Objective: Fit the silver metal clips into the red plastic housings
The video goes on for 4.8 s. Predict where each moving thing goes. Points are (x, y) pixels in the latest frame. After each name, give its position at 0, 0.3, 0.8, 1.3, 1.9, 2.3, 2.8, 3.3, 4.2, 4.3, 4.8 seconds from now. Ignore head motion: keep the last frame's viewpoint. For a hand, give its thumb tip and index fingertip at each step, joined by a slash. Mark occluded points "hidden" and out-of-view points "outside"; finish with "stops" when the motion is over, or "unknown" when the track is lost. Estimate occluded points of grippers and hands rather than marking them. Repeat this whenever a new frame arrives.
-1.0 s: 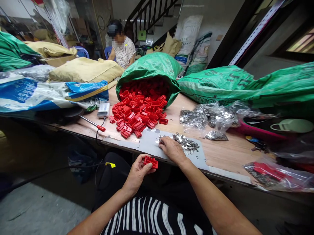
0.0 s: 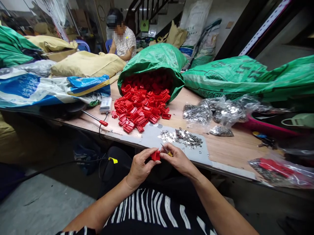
red plastic housing: (156, 155) (154, 154) (157, 158) (159, 160) (157, 158) (157, 157) (158, 154) (158, 156) (160, 153) (157, 148) (155, 144)
small yellow-handled screwdriver: (168, 151) (166, 150) (169, 157) (195, 148) (194, 151) (192, 152) (172, 156) (171, 156) (172, 152) (170, 148) (164, 149)
silver metal clip: (162, 148) (161, 156) hidden hidden hidden hidden hidden hidden hidden hidden hidden
silver metal clip: hidden hidden hidden hidden (185, 151) (186, 150) (166, 154) hidden hidden hidden hidden
left hand: (159, 161)/(158, 149) (158, 157)/(156, 144) (162, 164)/(160, 152) (161, 163)/(158, 153) (160, 162)/(157, 152) (161, 162)/(157, 152) (163, 160)/(160, 149) (162, 161)/(160, 150) (164, 157)/(163, 148) (161, 152)/(160, 145) (157, 149)/(161, 140)
right hand: (160, 153)/(162, 153) (161, 152)/(164, 154) (161, 160)/(166, 160) (191, 148)/(191, 147) (191, 152)/(190, 153) (191, 152)/(188, 150) (169, 157)/(167, 157) (169, 157)/(164, 157) (167, 153)/(166, 152) (169, 149)/(164, 149) (164, 149)/(161, 149)

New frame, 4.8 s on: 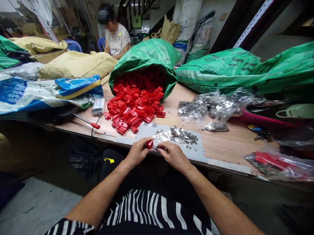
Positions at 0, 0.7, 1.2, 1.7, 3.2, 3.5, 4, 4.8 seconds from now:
red plastic housing: (149, 144) (149, 145) (149, 144) (149, 145) (153, 158) (151, 157) (152, 157) hidden
left hand: (151, 148)/(155, 139) (152, 148)/(154, 141) (152, 149)/(153, 141) (151, 150)/(154, 142) (150, 150)/(151, 155) (147, 149)/(152, 152) (148, 151)/(153, 152) (143, 155)/(144, 156)
right hand: (159, 149)/(156, 148) (157, 150)/(154, 151) (157, 150)/(154, 150) (156, 150)/(152, 149) (161, 156)/(153, 152) (158, 160)/(152, 151) (155, 160)/(152, 154) (145, 144)/(142, 137)

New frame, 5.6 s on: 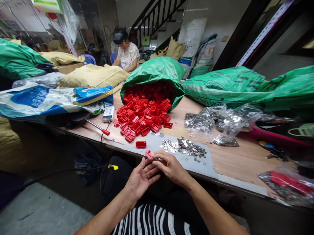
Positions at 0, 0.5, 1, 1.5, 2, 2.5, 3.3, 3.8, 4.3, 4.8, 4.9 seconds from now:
red plastic housing: (150, 155) (152, 165) (158, 167) (158, 167) (157, 167) (163, 173) (163, 176) stops
small yellow-handled screwdriver: hidden hidden (204, 163) (207, 165) (210, 166) (176, 165) (172, 169) (172, 169) (170, 169) (174, 164) (174, 165)
silver metal clip: hidden hidden hidden (199, 160) (202, 161) (169, 165) (167, 168) hidden hidden hidden hidden
left hand: (145, 158)/(151, 160) (152, 165)/(150, 161) (157, 169)/(156, 157) (156, 167)/(158, 158) (154, 165)/(155, 160) (160, 168)/(163, 167) stops
right hand: (154, 161)/(150, 161) (161, 173)/(156, 165) (201, 163)/(200, 161) (201, 163)/(199, 161) (204, 163)/(202, 161) (172, 165)/(171, 165) (171, 170)/(166, 171) (171, 170)/(166, 171) (170, 171)/(165, 172) (168, 168)/(169, 168) (167, 169)/(169, 168)

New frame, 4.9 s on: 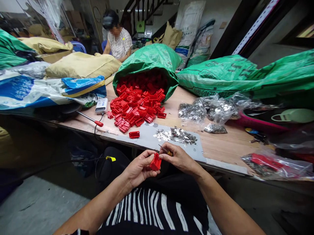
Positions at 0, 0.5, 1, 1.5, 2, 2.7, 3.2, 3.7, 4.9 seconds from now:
red plastic housing: (156, 163) (157, 155) (156, 157) (156, 161) (157, 162) (149, 154) (150, 154) (150, 151) (155, 155)
small yellow-handled screwdriver: (166, 151) (170, 150) (168, 153) (168, 156) (166, 156) hidden hidden (167, 143) (169, 151)
left hand: (154, 155)/(156, 155) (160, 159)/(159, 148) (158, 161)/(160, 151) (159, 164)/(161, 156) (159, 166)/(158, 157) (152, 157)/(150, 150) (151, 157)/(150, 150) (154, 154)/(152, 147) (159, 158)/(158, 152)
right hand: (160, 155)/(162, 154) (161, 152)/(165, 153) (161, 156)/(165, 154) (161, 158)/(164, 158) (162, 162)/(163, 159) (161, 140)/(161, 140) (161, 140)/(161, 140) (161, 144)/(162, 146) (162, 151)/(162, 153)

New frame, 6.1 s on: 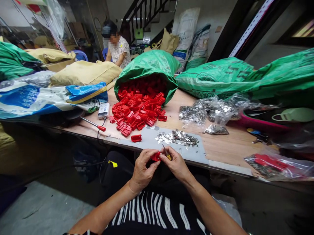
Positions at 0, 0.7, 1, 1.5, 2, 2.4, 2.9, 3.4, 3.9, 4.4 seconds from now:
red plastic housing: (156, 157) (156, 154) (150, 146) (151, 146) (152, 145) (149, 147) (152, 151) (153, 153) (152, 153) (149, 162)
small yellow-handled screwdriver: (167, 153) (165, 154) (162, 147) (159, 150) (160, 149) (160, 148) hidden hidden hidden hidden
left hand: (158, 161)/(159, 151) (160, 158)/(158, 148) (154, 149)/(155, 142) (153, 150)/(156, 140) (153, 149)/(157, 141) (154, 151)/(153, 143) (150, 145)/(150, 147) (150, 147)/(154, 148) (150, 148)/(153, 149) (147, 159)/(148, 160)
right hand: (159, 154)/(160, 154) (158, 156)/(160, 154) (163, 149)/(158, 145) (160, 151)/(156, 150) (160, 151)/(155, 151) (162, 150)/(158, 148) (159, 154)/(154, 146) (160, 154)/(153, 148) (159, 149)/(153, 149) (146, 147)/(141, 141)

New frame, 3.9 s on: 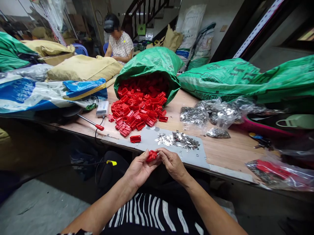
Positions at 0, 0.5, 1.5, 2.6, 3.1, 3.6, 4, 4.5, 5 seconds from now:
red plastic housing: (152, 156) (147, 163) hidden hidden hidden hidden hidden hidden hidden
red plastic housing: (135, 139) (135, 139) (152, 171) (153, 158) stops
small yellow-handled screwdriver: hidden hidden (172, 147) hidden hidden hidden (184, 153) (182, 151) (190, 150)
left hand: (149, 150)/(153, 151) (146, 160)/(146, 161) (151, 167)/(155, 162) (157, 162)/(152, 152) (157, 163)/(152, 154) (156, 164)/(151, 155) (157, 164)/(152, 155) (157, 165)/(153, 156) (157, 163)/(151, 153)
right hand: (159, 152)/(153, 152) (145, 149)/(140, 142) (169, 148)/(166, 147) (171, 144)/(169, 144) (179, 144)/(177, 143) (178, 147)/(178, 147) (181, 153)/(179, 152) (180, 151)/(178, 150) (184, 147)/(182, 147)

